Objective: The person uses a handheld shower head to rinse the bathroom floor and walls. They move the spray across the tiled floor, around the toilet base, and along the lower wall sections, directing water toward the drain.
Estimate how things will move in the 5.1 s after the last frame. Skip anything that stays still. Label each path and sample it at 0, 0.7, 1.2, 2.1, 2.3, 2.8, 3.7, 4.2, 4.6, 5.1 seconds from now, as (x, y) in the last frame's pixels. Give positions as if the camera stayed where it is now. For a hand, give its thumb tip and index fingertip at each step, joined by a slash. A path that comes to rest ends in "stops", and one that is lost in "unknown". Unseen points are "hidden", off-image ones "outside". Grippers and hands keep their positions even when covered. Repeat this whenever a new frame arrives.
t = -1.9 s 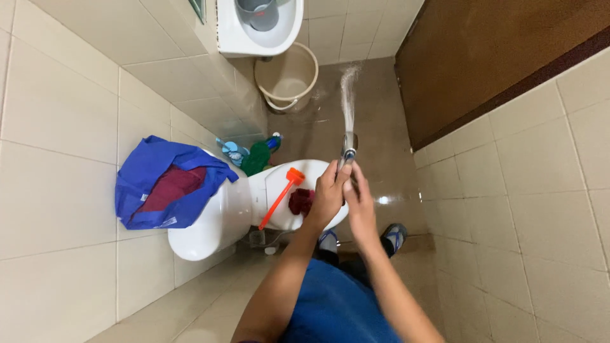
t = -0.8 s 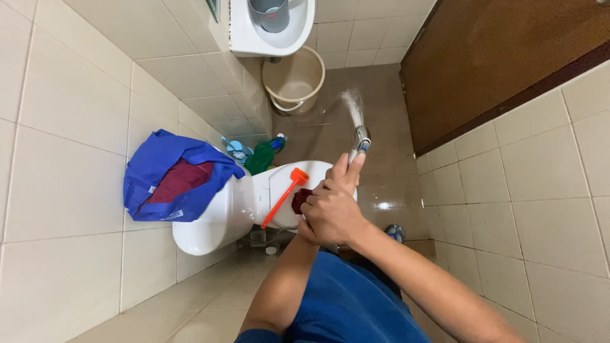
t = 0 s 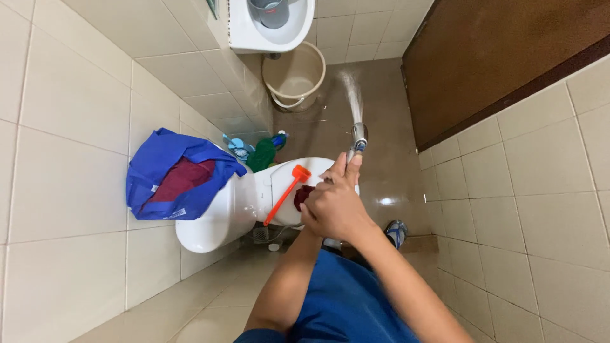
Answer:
chrome handheld shower sprayer: (359, 141) (363, 147) (373, 153) (364, 157) (358, 161) (364, 167) (377, 195) (378, 201) (386, 206) (391, 205)
left hand: (356, 172)/(352, 157) (360, 186)/(360, 162) (368, 188)/(365, 170) (364, 190)/(360, 169) (361, 196)/(358, 177) (318, 211)/(341, 190) (359, 240)/(370, 211) (374, 236)/(377, 214) (382, 241)/(384, 220) (386, 240)/(389, 220)
right hand: (305, 209)/(317, 208) (308, 214)/(319, 206) (318, 217)/(327, 213) (315, 223)/(325, 221) (314, 230)/(323, 227) (317, 239)/(325, 234) (334, 271)/(338, 261) (334, 272)/(338, 263) (341, 279)/(346, 271) (346, 274)/(349, 270)

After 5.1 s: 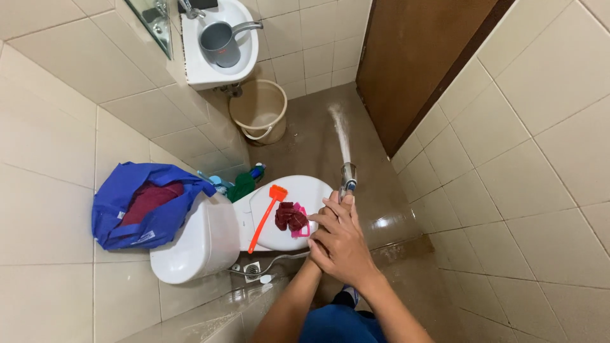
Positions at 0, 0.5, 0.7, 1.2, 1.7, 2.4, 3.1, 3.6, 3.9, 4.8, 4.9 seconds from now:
chrome handheld shower sprayer: (349, 180) (351, 184) (355, 188) (356, 190) (343, 187) (324, 182) (311, 178) (307, 178) (305, 176) (291, 179) (290, 179)
left hand: (353, 215)/(350, 194) (352, 217)/(350, 197) (353, 220)/(351, 199) (358, 225)/(356, 205) (349, 221)/(346, 200) (333, 216)/(327, 196) (321, 216)/(316, 193) (310, 220)/(311, 196) (320, 216)/(310, 194) (284, 222)/(295, 197) (288, 222)/(293, 197)
right hand: (311, 244)/(315, 241) (312, 247)/(315, 241) (315, 251)/(318, 244) (318, 253)/(321, 247) (311, 252)/(315, 247) (296, 246)/(300, 242) (287, 242)/(289, 239) (284, 241)/(285, 236) (282, 240)/(283, 235) (271, 241)/(275, 238) (270, 240)/(275, 237)

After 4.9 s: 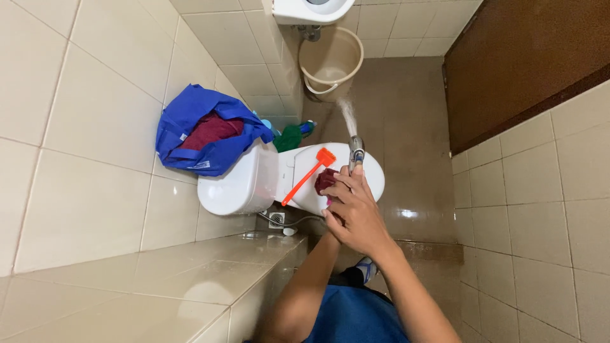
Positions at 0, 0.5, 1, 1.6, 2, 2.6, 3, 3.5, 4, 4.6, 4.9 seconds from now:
chrome handheld shower sprayer: (356, 152) (349, 152) (339, 149) (335, 149) (341, 150) (357, 153) (366, 156) (373, 159) (377, 160) (394, 159) (396, 159)
left hand: (341, 196)/(353, 172) (356, 194)/(350, 170) (350, 194)/(345, 169) (348, 192)/(342, 168) (349, 191)/(342, 168) (360, 194)/(357, 171) (367, 195)/(363, 173) (374, 201)/(372, 178) (378, 199)/(377, 177) (390, 198)/(392, 174) (390, 200)/(393, 177)
right hand: (326, 214)/(330, 212) (321, 213)/(327, 212) (314, 213)/(320, 212) (310, 213)/(318, 212) (314, 214)/(323, 214) (324, 216)/(329, 215) (331, 220)/(333, 215) (337, 221)/(338, 216) (340, 223)/(341, 218) (345, 222)/(349, 220) (347, 223)/(350, 220)

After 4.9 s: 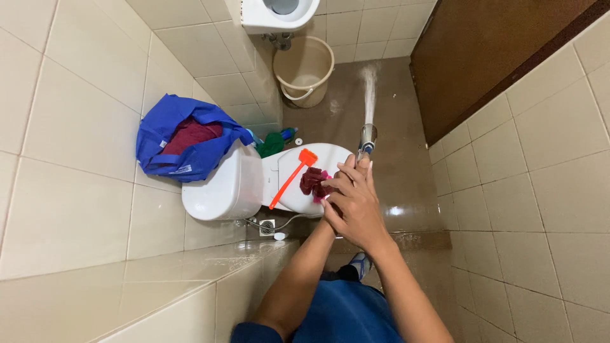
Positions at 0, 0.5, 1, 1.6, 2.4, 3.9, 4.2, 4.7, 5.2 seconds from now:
chrome handheld shower sprayer: (367, 143) (364, 143) (361, 142) (360, 142) (368, 145) (379, 158) (385, 157) (382, 157) (378, 154)
left hand: (367, 182)/(366, 160) (367, 170)/(364, 161) (365, 165)/(362, 164) (364, 168)/(361, 165) (368, 178)/(368, 158) (379, 180)/(378, 182) (382, 187)/(384, 175) (378, 189)/(381, 174) (381, 173)/(376, 180)
right hand: (325, 203)/(329, 201) (325, 203)/(329, 203) (323, 204)/(329, 203) (322, 203)/(328, 204) (326, 204)/(331, 204) (336, 214)/(341, 212) stops

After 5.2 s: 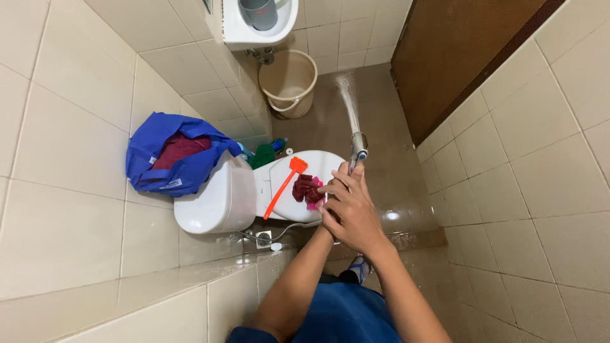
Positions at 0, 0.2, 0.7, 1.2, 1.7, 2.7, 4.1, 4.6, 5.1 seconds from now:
chrome handheld shower sprayer: (359, 151) (357, 147) (354, 145) (350, 146) (347, 146) (283, 149) (292, 132) (304, 124) (319, 109)
left hand: (363, 168)/(359, 176) (362, 168)/(357, 176) (357, 167)/(356, 172) (355, 166)/(352, 173) (351, 168)/(349, 168) (291, 162)/(296, 171) (296, 143)/(302, 153) (306, 137)/(311, 147) (323, 122)/(327, 133)
right hand: (323, 210)/(328, 209) (321, 209)/(326, 208) (319, 208)/(324, 206) (317, 207)/(321, 205) (314, 206)/(320, 204) (282, 206)/(292, 161) (288, 146)/(290, 145) (299, 139)/(300, 139) (316, 124)/(313, 122)

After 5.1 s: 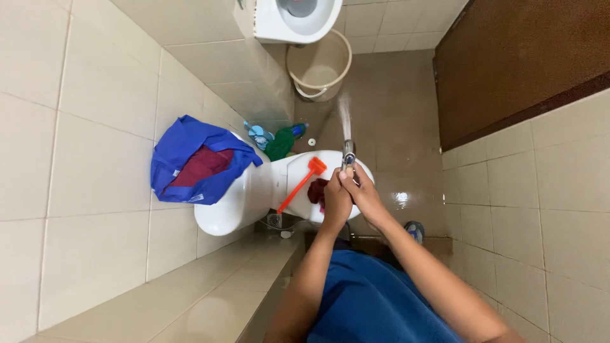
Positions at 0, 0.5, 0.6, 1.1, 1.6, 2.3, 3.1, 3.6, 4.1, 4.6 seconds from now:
chrome handheld shower sprayer: (349, 155) (357, 149) (357, 152) (373, 156) (385, 159) (402, 165) (422, 182) (430, 191) (439, 200) (443, 201)
left hand: (351, 170)/(353, 179) (356, 165)/(358, 174) (357, 165)/(359, 174) (371, 170)/(372, 179) (382, 172)/(382, 183) (399, 177)/(397, 188) (415, 195)/(412, 202) (420, 204)/(416, 209) (429, 210)/(422, 218) (431, 212)/(425, 219)
right hand: (343, 175)/(341, 165) (349, 168)/(346, 164) (349, 168)/(348, 161) (365, 172)/(363, 164) (378, 173)/(374, 166) (392, 179)/(387, 178) (409, 194)/(403, 193) (418, 203)/(414, 201) (427, 209)/(423, 206) (431, 211)/(425, 208)

